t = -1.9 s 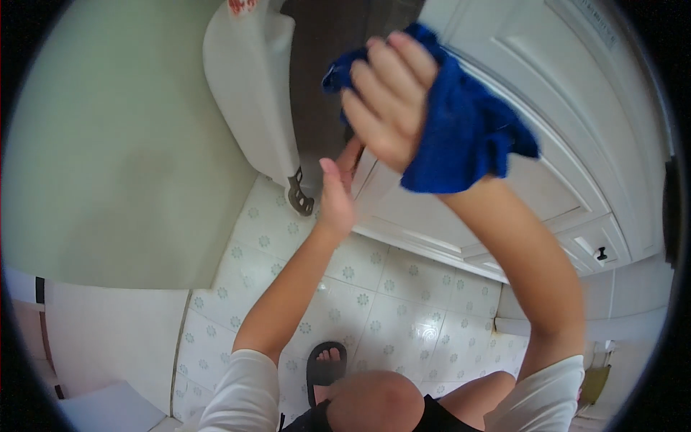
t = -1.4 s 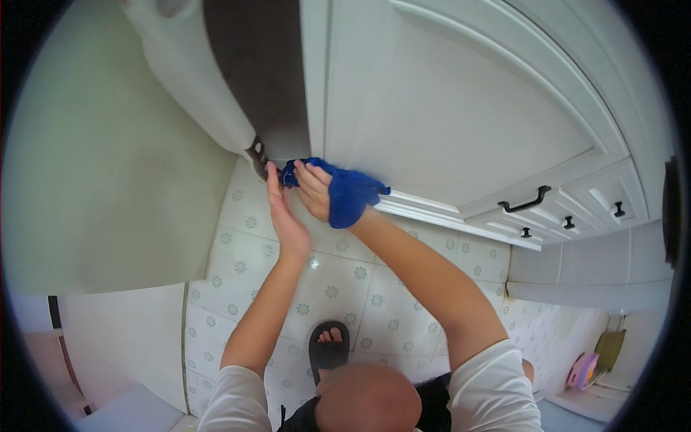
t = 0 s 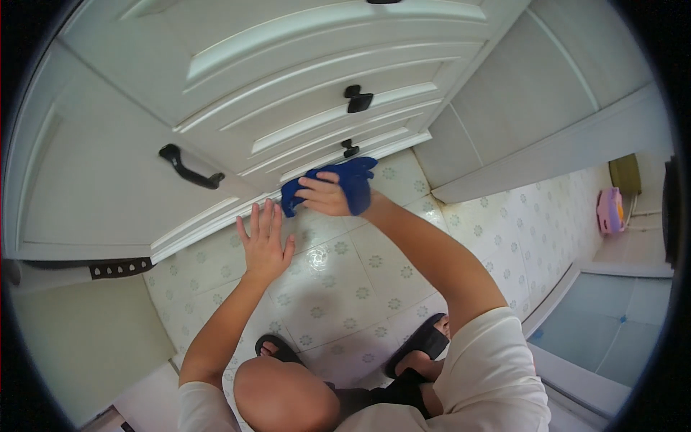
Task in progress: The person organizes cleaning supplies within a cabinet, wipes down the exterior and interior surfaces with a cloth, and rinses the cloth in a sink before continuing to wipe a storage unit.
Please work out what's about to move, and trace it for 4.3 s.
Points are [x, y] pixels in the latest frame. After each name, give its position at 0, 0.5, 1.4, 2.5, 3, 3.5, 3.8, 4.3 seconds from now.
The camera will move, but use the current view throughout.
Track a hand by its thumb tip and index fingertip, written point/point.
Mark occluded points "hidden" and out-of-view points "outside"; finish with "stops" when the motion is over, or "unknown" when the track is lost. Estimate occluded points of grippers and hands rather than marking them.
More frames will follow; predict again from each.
blue cloth: [333, 184] [420, 158] [266, 225] [188, 291] [237, 274] [435, 419] hidden hidden
left hand: [287, 236]/[271, 206] [291, 230]/[288, 195] [196, 279]/[174, 265] [169, 316]/[176, 292] [255, 302]/[248, 243] outside/[357, 409] unknown
right hand: [314, 202]/[309, 202] [410, 169]/[403, 164] [306, 184]/[283, 173] [191, 268]/[180, 273] [268, 302]/[251, 285] [552, 410]/[561, 372] unknown

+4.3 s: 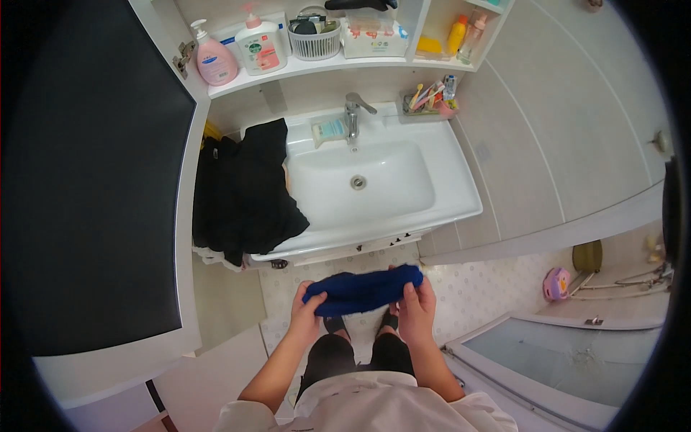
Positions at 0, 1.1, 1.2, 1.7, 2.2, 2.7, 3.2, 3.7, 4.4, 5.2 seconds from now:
blue cloth: [362, 292] [350, 190] [350, 186] [355, 168] [350, 167] [347, 170] [345, 169] [344, 183] [351, 175] [345, 180]
left hand: [325, 295]/[319, 286] [340, 186]/[347, 181] [338, 181]/[347, 178] [342, 161]/[349, 162] [348, 167]/[349, 163] [344, 174]/[347, 167] [354, 172]/[352, 177] [330, 170]/[328, 174] [345, 164]/[348, 171] [335, 165]/[350, 165]
right hand: [409, 283]/[402, 272] [363, 124]/[363, 104] [354, 121]/[353, 105] [355, 115]/[350, 107] [352, 115]/[349, 108] [373, 118]/[376, 111] [353, 160]/[343, 166] [351, 163]/[345, 169] [359, 165]/[347, 167] [349, 169]/[351, 175]

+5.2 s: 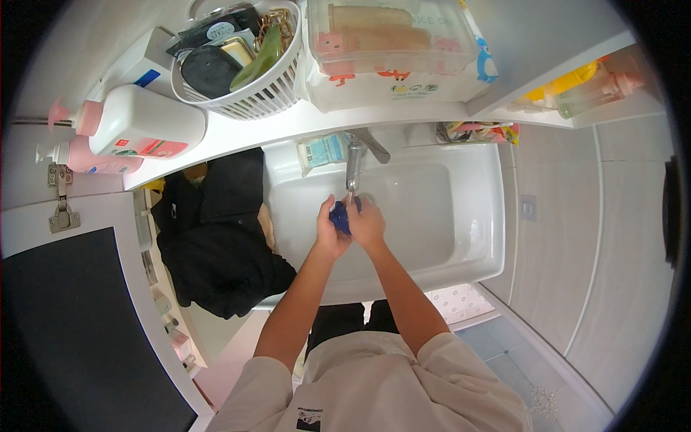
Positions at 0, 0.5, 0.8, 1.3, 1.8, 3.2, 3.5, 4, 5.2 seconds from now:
blue cloth: [341, 217] [341, 211] [342, 215] [359, 242] [352, 233] [352, 245] [356, 244] [348, 252] [332, 273]
left hand: [329, 198]/[349, 194] [321, 199]/[335, 192] [318, 202]/[338, 197] [340, 226]/[353, 215] [343, 217]/[347, 226] [345, 227]/[352, 242] [352, 227]/[351, 242] [336, 233]/[348, 242] [341, 290]/[310, 261]
right hand: [347, 201]/[351, 203] [383, 195]/[390, 165] [381, 196]/[382, 165] [361, 237]/[363, 230] [366, 223]/[366, 235] [353, 234]/[360, 240] [360, 233]/[364, 237] [352, 244]/[358, 239] [345, 275]/[339, 256]

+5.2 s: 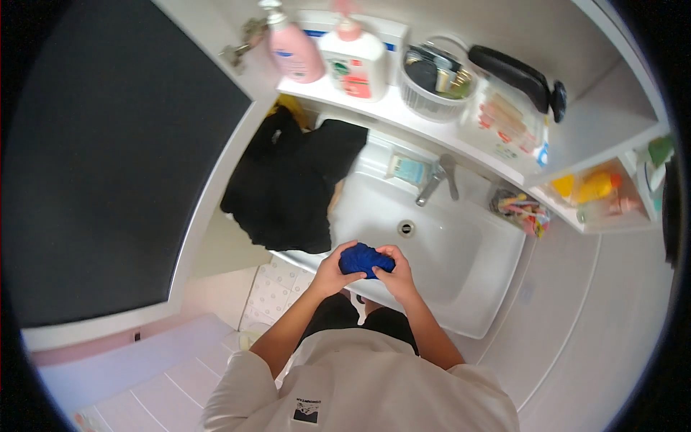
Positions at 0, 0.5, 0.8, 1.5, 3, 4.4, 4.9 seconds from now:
blue cloth: [365, 260] [306, 298] [251, 329] [195, 355] [133, 322] [140, 308] [139, 306]
white comb: hidden hidden hidden [66, 201] [66, 201] [67, 200] [78, 186]
left hand: [364, 277]/[355, 241] [304, 314]/[287, 288] [247, 338]/[250, 333] [179, 363]/[184, 353] [127, 320]/[130, 313] [134, 304]/[136, 298] [133, 300]/[135, 295]
right hand: [373, 267]/[378, 251] [308, 285]/[307, 277] [252, 333]/[245, 303] [198, 342]/[202, 341] [95, 235]/[95, 229] [69, 200]/[68, 194] [73, 177]/[82, 175]

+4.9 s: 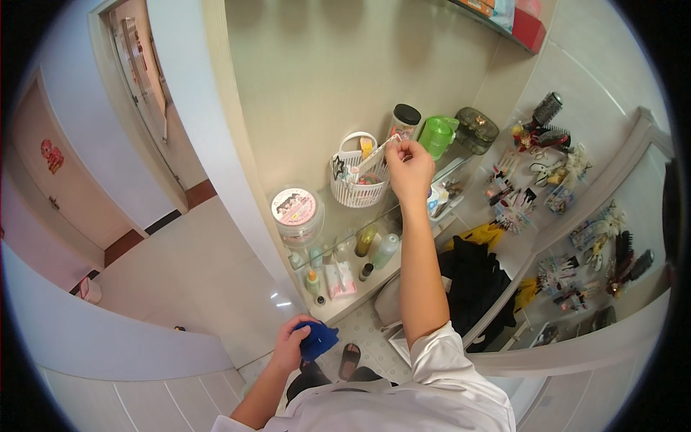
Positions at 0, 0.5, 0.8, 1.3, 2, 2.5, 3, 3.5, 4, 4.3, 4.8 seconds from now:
blue cloth: [316, 339] [325, 340] [333, 344] [387, 392] [487, 417] [507, 379] [513, 360] [522, 364] [530, 387] [517, 401] outside
white comb: [377, 156] [434, 194] [380, 315] [435, 417] [508, 413] [522, 367] [523, 354] [532, 357] [542, 379] [530, 387] [447, 419]
green tail comb with metal tip: hidden hidden hidden hidden hidden hidden hidden [569, 372] [558, 374] [550, 377] [457, 416]
left hand: [307, 327]/[315, 323] [316, 324]/[330, 323] [328, 333]/[343, 327] [397, 394]/[403, 390] [496, 417]/[493, 415] [515, 374]/[515, 372] [518, 357]/[518, 355] [527, 361]/[527, 359] [535, 384]/[535, 381] [524, 394]/[525, 389] [441, 421]/[435, 413]
right hand: [388, 144]/[397, 157] [472, 182]/[475, 185] [394, 295]/[398, 292] [428, 409]/[428, 407] [525, 401]/[523, 400] [536, 360]/[542, 355] [538, 354]/[539, 350] [573, 374]/[572, 373] [561, 372]/[560, 368] [552, 374]/[552, 366] [452, 422]/[454, 412]

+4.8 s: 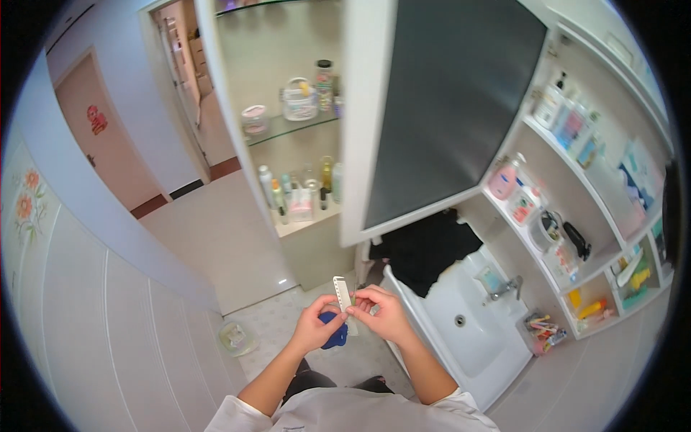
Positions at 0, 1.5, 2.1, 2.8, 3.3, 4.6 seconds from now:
blue cloth: [334, 330] [280, 214] [282, 207] [307, 198] hidden [313, 200]
white comb: [345, 305] [380, 129] [452, 62] [474, 55] [463, 110] hidden
green tail comb with metal tip: [357, 303] [369, 123] [458, 60] [478, 51] hidden hidden
left hand: [345, 315]/[340, 302] [288, 204]/[295, 196] [291, 201]/[302, 193] [318, 192]/[328, 187] unknown
right hand: [351, 310]/[352, 295] [367, 128]/[372, 123] [449, 62]/[454, 65] [471, 61]/[476, 61] [469, 103]/[478, 108] [452, 88]/[474, 111]

